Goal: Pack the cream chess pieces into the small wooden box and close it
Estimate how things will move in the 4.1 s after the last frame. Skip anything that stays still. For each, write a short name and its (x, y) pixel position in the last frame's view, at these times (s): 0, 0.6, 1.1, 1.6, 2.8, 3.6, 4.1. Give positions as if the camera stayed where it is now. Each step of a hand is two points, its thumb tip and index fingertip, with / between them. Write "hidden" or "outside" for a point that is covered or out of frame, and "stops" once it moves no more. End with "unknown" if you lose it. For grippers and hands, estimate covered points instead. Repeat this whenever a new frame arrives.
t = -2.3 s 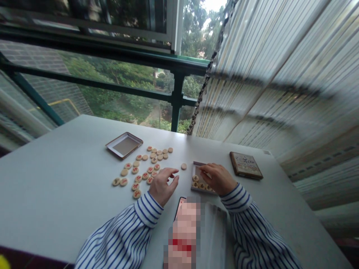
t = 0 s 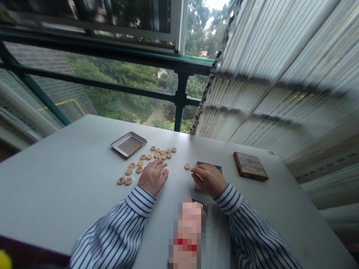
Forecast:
cream round chess piece with dark character: hidden hidden hidden (168, 168) (194, 167) (199, 172) (199, 171)
left hand: (166, 170)/(167, 165) (168, 174)/(168, 165) (168, 173)/(167, 169) (172, 170)/(170, 165) (196, 171)/(195, 166) (200, 177)/(198, 170) (200, 177)/(198, 171)
right hand: (193, 175)/(191, 173) (181, 174)/(179, 172) (181, 175)/(179, 172) (187, 173)/(184, 169) (207, 171)/(203, 167) (206, 171)/(204, 173) (201, 174)/(198, 174)

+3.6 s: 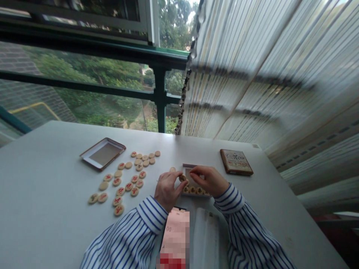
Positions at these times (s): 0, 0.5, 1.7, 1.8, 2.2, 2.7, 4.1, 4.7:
left hand: (186, 181)/(183, 174) (185, 182)/(184, 176) (182, 178)/(181, 174) stops
right hand: (191, 175)/(189, 176) (185, 179)/(183, 178) (187, 177)/(184, 176) (187, 177)/(183, 177) (187, 178)/(183, 175) (185, 178)/(182, 174) (186, 177)/(181, 175) (184, 181)/(181, 174)

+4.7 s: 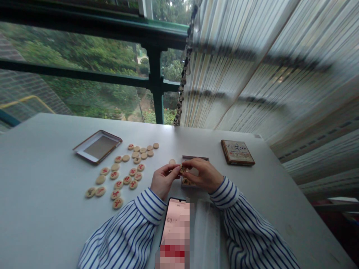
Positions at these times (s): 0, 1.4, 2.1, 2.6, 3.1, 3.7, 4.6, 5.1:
cream round chess piece with dark character: (183, 169) (192, 173) stops
left hand: (181, 168)/(181, 166) (182, 175)/(182, 170) stops
right hand: (184, 174)/(181, 166) (193, 174)/(192, 172) (194, 175)/(192, 173) (194, 176)/(193, 174) (195, 176)/(193, 174) (195, 176)/(193, 175) (197, 169)/(194, 168) (197, 166)/(195, 165)

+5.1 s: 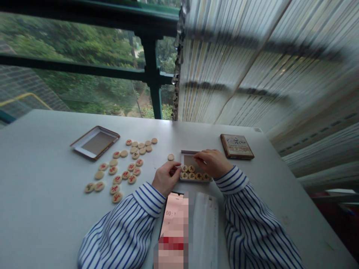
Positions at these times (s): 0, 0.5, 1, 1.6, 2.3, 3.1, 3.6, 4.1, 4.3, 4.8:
left hand: (181, 169)/(181, 165) (181, 169)/(181, 165) (181, 169)/(181, 165) (181, 169)/(182, 166) (181, 169)/(181, 165) (165, 174)/(167, 170) (134, 184)/(137, 178) (92, 190)/(95, 184) (84, 192)/(86, 185) (89, 190)/(90, 181)
right hand: (196, 160)/(194, 159) (197, 166)/(193, 163) (194, 171)/(190, 168) (195, 170)/(191, 170) (200, 157)/(196, 155) (195, 157)/(192, 155) (170, 164)/(166, 163) (134, 173)/(136, 174) (122, 178)/(128, 179) (108, 187)/(112, 186)

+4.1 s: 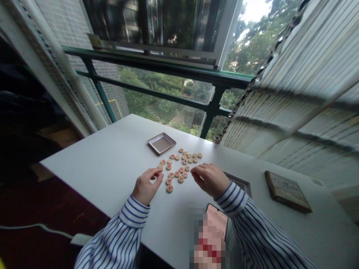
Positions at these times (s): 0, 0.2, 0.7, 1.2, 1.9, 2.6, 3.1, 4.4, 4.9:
cream round chess piece with dark character: (154, 173) (154, 173) (153, 173) (153, 172) (155, 170) (168, 169) (178, 171) (200, 175) (208, 178)
left hand: (163, 175)/(163, 171) (157, 174)/(158, 170) (154, 175)/(155, 169) (154, 174)/(156, 169) (158, 172)/(156, 165) (170, 173)/(169, 164) (180, 174)/(179, 165) (201, 179)/(201, 169) (209, 181)/(209, 172)
right hand: (194, 173)/(192, 175) (185, 174)/(185, 177) (172, 177)/(171, 178) (171, 178)/(171, 176) (175, 177)/(175, 177) (184, 176)/(183, 174) (194, 177)/(192, 175) (218, 181)/(214, 177) (225, 182)/(220, 177)

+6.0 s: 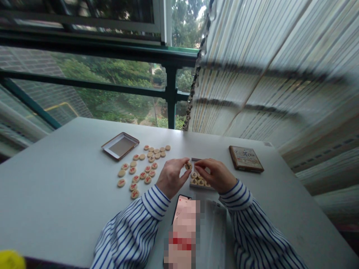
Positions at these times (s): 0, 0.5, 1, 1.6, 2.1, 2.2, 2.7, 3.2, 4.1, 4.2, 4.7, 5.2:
cream round chess piece with dark character: (188, 165) (191, 166) (193, 171) (193, 171) (193, 171) (193, 170) (192, 170) stops
left hand: (189, 171)/(189, 161) (192, 171)/(191, 162) (192, 175)/(192, 166) (194, 176)/(193, 167) stops

